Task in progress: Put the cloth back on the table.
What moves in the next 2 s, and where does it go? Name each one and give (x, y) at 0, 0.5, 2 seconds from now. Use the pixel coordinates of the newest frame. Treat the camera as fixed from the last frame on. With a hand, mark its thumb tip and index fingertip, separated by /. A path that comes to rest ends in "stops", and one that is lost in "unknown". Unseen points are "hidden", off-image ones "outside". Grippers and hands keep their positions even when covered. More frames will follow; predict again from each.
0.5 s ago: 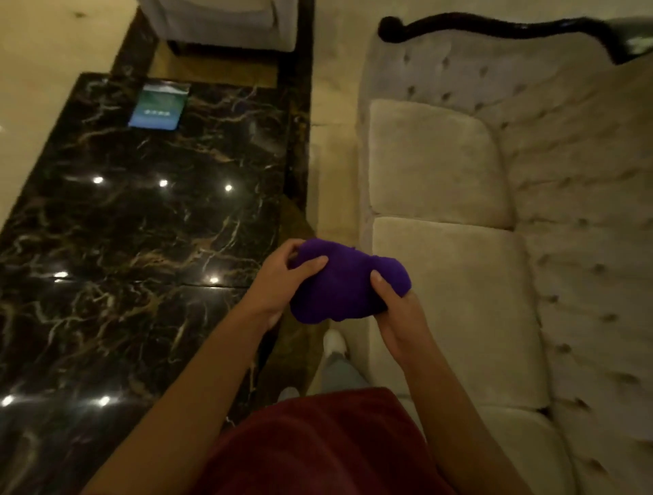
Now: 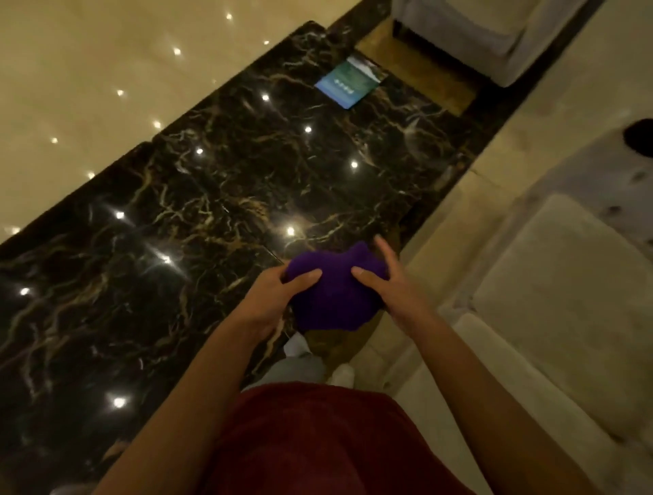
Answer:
purple cloth: (336, 289) (275, 247) (299, 275)
left hand: (320, 274)/(320, 263) (253, 220)/(264, 224) (299, 291)/(294, 283)
right hand: (349, 270)/(367, 239) (288, 255)/(282, 247) (312, 268)/(298, 263)

